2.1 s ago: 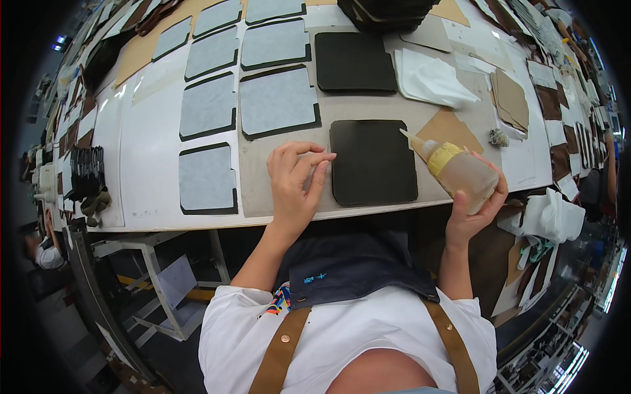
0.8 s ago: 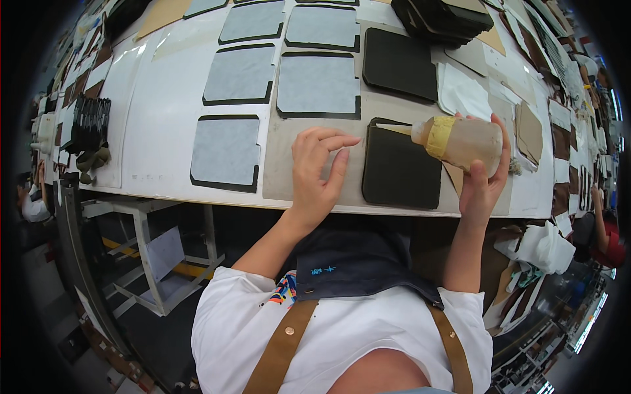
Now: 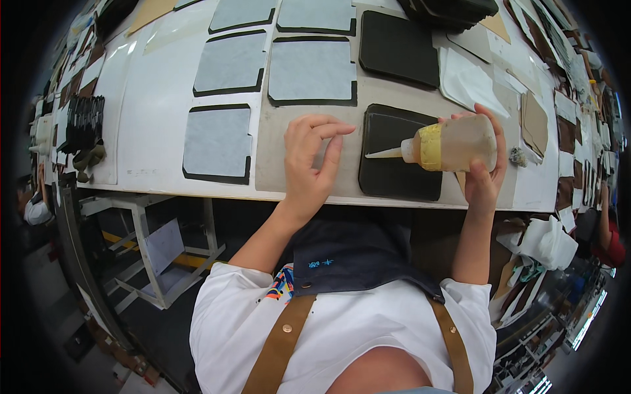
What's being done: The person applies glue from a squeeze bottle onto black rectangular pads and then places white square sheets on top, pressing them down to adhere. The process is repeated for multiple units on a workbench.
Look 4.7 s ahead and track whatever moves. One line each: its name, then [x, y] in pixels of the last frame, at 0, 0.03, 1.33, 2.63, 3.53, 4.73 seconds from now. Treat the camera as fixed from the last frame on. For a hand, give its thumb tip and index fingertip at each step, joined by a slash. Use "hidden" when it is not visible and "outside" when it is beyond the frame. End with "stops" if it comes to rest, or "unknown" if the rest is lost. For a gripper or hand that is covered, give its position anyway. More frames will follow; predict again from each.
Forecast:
translucent glue bottle with yellow band: [452, 146] [452, 149] [520, 150] [528, 190] [520, 213] [448, 256]
right hand: [475, 162]/[475, 104] [475, 166]/[474, 106] [527, 163]/[528, 123] [522, 213]/[535, 161] [522, 236]/[524, 188] [405, 286]/[479, 261]

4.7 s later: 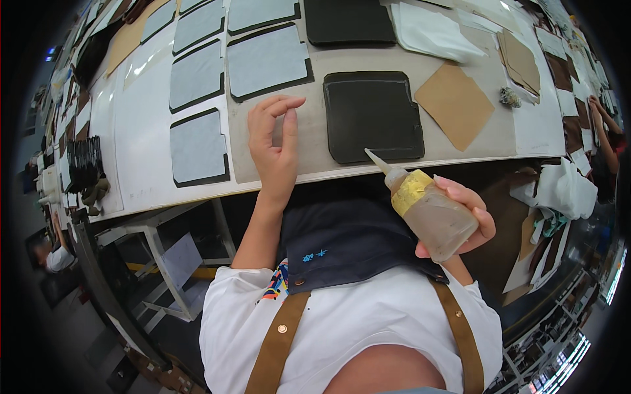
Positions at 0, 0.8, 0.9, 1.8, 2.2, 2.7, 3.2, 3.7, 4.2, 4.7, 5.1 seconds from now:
translucent glue bottle with yellow band: [430, 211] [506, 127] [508, 121] stops
white square sheet: [435, 33] [435, 33] [435, 33] [483, 64] [404, 157] [386, 131] [384, 127] [378, 118] [374, 117] stops
left hand: [292, 112]/[299, 103] [290, 114]/[299, 105] [292, 115]/[299, 106] [319, 128]/[319, 99] [360, 142]/[365, 138] [347, 138]/[322, 84] [347, 134]/[358, 103] [344, 127]/[342, 104] stops
right hand: [403, 256]/[480, 214] [528, 142]/[529, 136] [524, 131]/[540, 129] [511, 88]/[501, 63] [449, 153]/[445, 146] [418, 130]/[414, 122] [424, 120]/[416, 120] [414, 109]/[418, 110] [409, 107]/[416, 107] [409, 111]/[412, 93] [407, 112]/[409, 99]

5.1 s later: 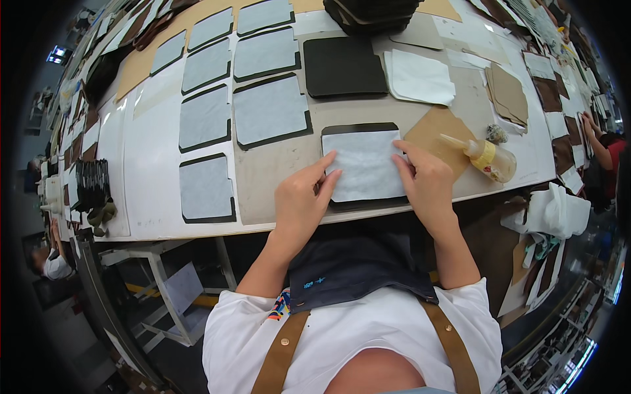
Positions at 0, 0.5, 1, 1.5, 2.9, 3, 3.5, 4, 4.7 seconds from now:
left hand: [336, 174]/[333, 152] [336, 175]/[333, 153] [328, 168]/[328, 146] [322, 161]/[327, 140] [359, 217]/[360, 165] [354, 201]/[354, 154] [336, 201]/[354, 173] [329, 207]/[332, 187] [323, 195]/[326, 184]
right hand: [397, 159]/[399, 146] [396, 159]/[398, 145] [401, 159]/[403, 137] [380, 166]/[376, 143] [383, 213]/[401, 150] [380, 204]/[397, 143] [387, 204]/[389, 167] [386, 158]/[382, 143] [380, 126]/[378, 122]

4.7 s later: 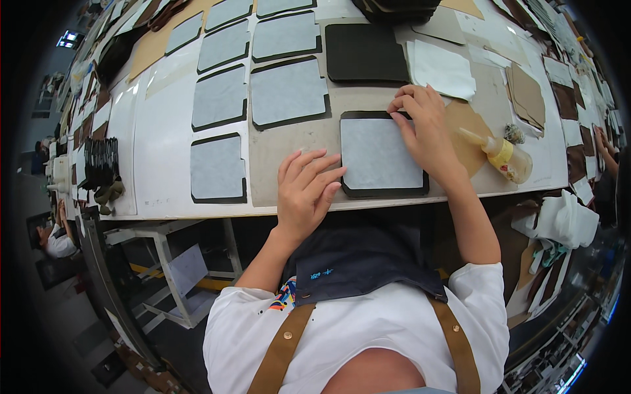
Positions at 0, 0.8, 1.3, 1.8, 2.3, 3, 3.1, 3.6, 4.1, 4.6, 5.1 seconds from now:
translucent glue bottle with yellow band: [509, 160] [509, 160] [509, 160] [509, 160] [509, 164] [508, 162] [513, 164] [516, 171] [479, 164] [474, 167] [452, 165]
black rectangular pad: [384, 154] [384, 154] [276, 115] [182, 73] [177, 70] stops
white square sheet: [382, 154] [382, 154] [276, 115] [182, 72] stops
left hand: [338, 181]/[341, 170] [336, 177]/[336, 162] [237, 113]/[234, 114] [158, 77]/[161, 79] [166, 76]/[162, 72] [441, 217]/[454, 186] [445, 217]/[454, 185] [420, 203]/[428, 190] [341, 159]/[345, 152] unknown
right hand: [399, 115]/[397, 111] [391, 116]/[396, 109] [436, 141]/[442, 122] [451, 156]/[458, 139] [516, 168]/[531, 158] [521, 167]/[519, 160] [527, 170]/[525, 162] [534, 187]/[537, 165] [477, 176]/[510, 156] [468, 180]/[509, 157] [438, 183]/[488, 154]

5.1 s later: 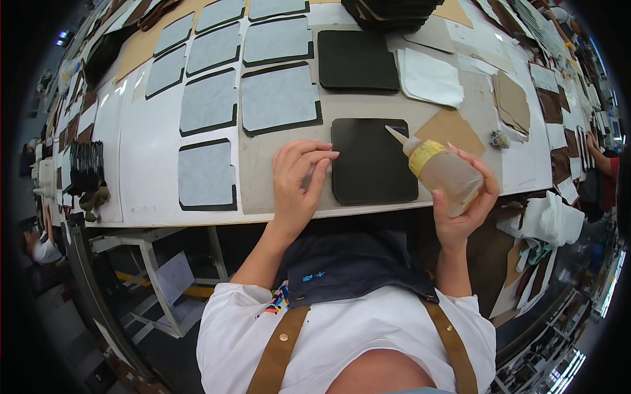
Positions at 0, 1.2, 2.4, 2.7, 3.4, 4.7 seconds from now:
translucent glue bottle with yellow band: [443, 171] [407, 123] [488, 135] [480, 124] [476, 141] [478, 169]
left hand: [325, 161]/[332, 155] [301, 156]/[307, 143] [296, 155]/[304, 146] stops
right hand: [428, 189]/[477, 161] [424, 140]/[441, 85] [519, 143]/[492, 109] [497, 137]/[501, 102] [493, 159]/[501, 108] [492, 194]/[507, 134]

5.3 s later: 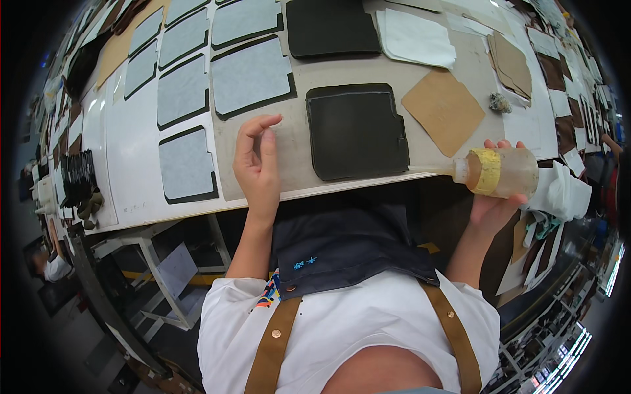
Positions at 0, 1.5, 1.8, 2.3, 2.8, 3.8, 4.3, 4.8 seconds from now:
translucent glue bottle with yellow band: [497, 172] [401, 221] [509, 142] [510, 132] stops
white square sheet: [418, 38] [418, 38] [418, 38] [418, 38] [416, 37] [417, 35] [493, 29] [448, 54]
left hand: [268, 133]/[276, 120] [270, 130]/[277, 117] [268, 132]/[277, 120] [272, 127]/[279, 113] [359, 79]/[375, 68] [378, 61]/[385, 41] [382, 65]/[385, 49] [417, 64]/[416, 58]
right hand: [522, 198]/[516, 143] [399, 261]/[460, 192] [526, 160]/[522, 141] [427, 67]/[426, 56] [401, 59]/[403, 58] [404, 53]/[408, 51] [525, 59]/[518, 54] [435, 90]/[453, 85]

